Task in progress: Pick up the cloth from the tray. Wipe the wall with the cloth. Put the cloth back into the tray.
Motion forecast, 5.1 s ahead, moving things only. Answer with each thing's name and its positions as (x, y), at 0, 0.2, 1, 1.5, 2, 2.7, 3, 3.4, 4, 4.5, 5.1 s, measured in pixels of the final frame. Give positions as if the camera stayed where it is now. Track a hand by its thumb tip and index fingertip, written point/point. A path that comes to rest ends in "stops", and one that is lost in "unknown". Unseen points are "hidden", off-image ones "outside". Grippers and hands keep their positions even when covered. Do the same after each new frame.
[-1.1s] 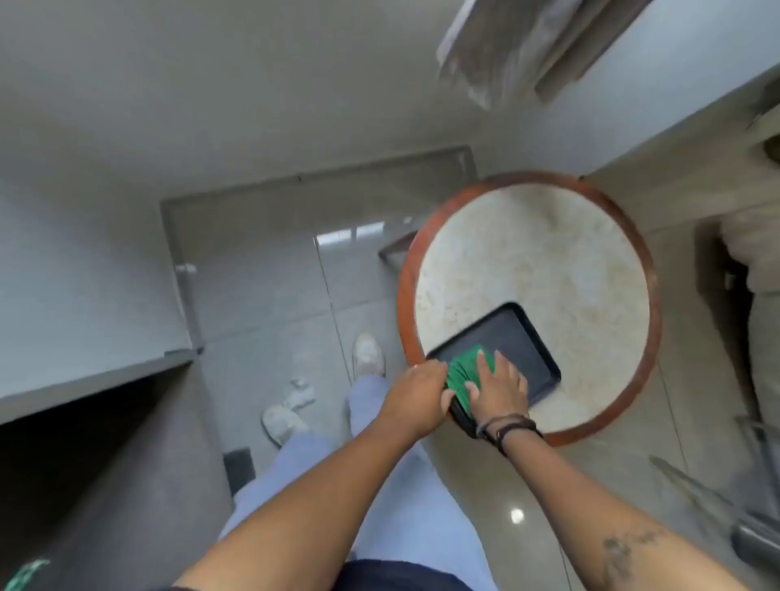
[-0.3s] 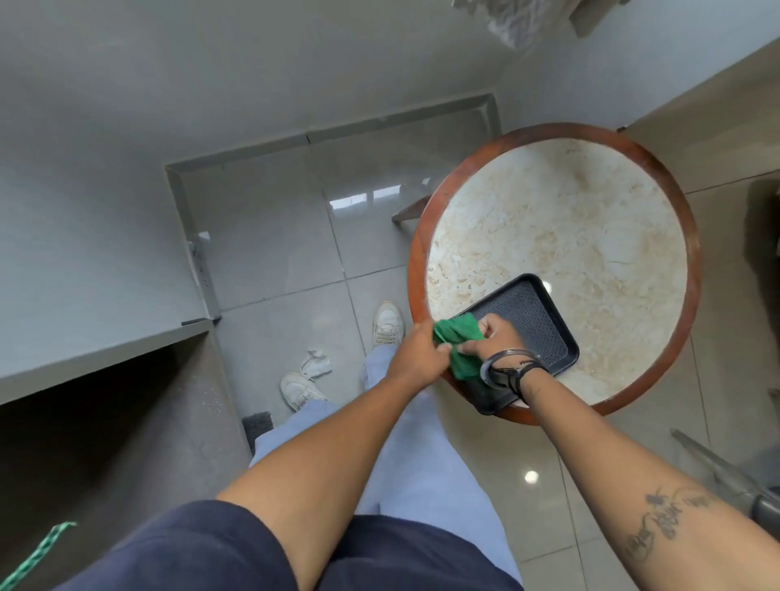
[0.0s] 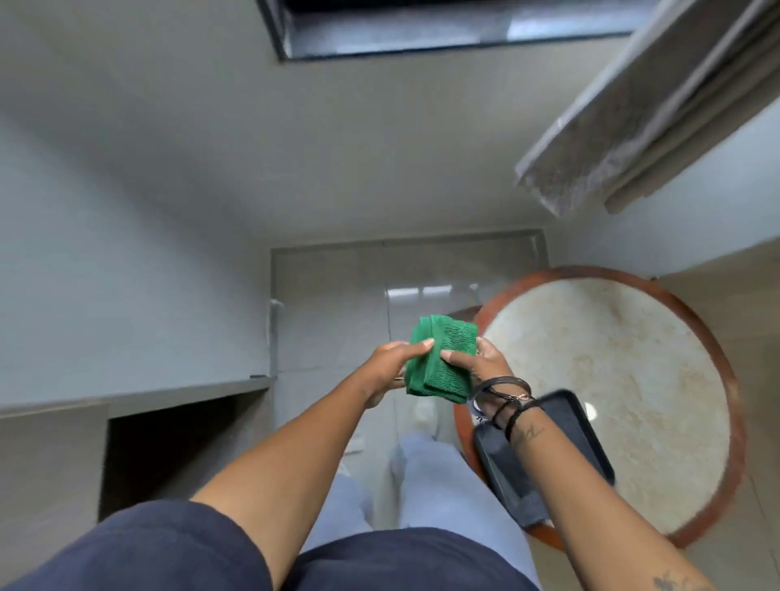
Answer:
folded green cloth: (441, 358) (390, 327) (320, 334) (273, 311) (273, 362) (275, 351) (276, 300) (279, 358) (280, 322) (287, 336) (329, 281)
left hand: (434, 344)/(428, 353) (383, 321)/(374, 324) (280, 318)/(273, 307) (259, 317)/(258, 293) (264, 317)/(258, 294) (265, 322)/(259, 293) (261, 328)/(260, 295) (259, 332)/(259, 294) (257, 334)/(259, 295) (263, 350)/(259, 323) (320, 277)/(318, 279)
right hand: (442, 357)/(448, 340) (390, 325)/(388, 311) (322, 328)/(324, 321) (258, 312)/(273, 310) (276, 343)/(276, 354) (280, 329)/(274, 346) (276, 284)/(276, 290) (273, 344)/(277, 352) (270, 312)/(275, 322) (292, 330)/(291, 331) (339, 281)/(337, 272)

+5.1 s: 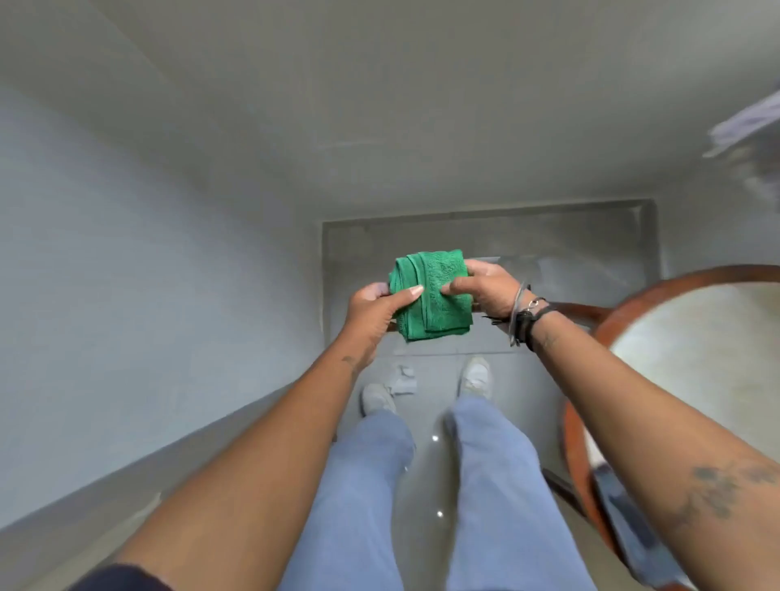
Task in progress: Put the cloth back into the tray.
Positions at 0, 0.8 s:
folded green cloth: (430, 295) (656, 516)
left hand: (421, 292)/(414, 291) (675, 543)/(662, 528)
right hand: (445, 296)/(438, 280) (677, 523)/(680, 486)

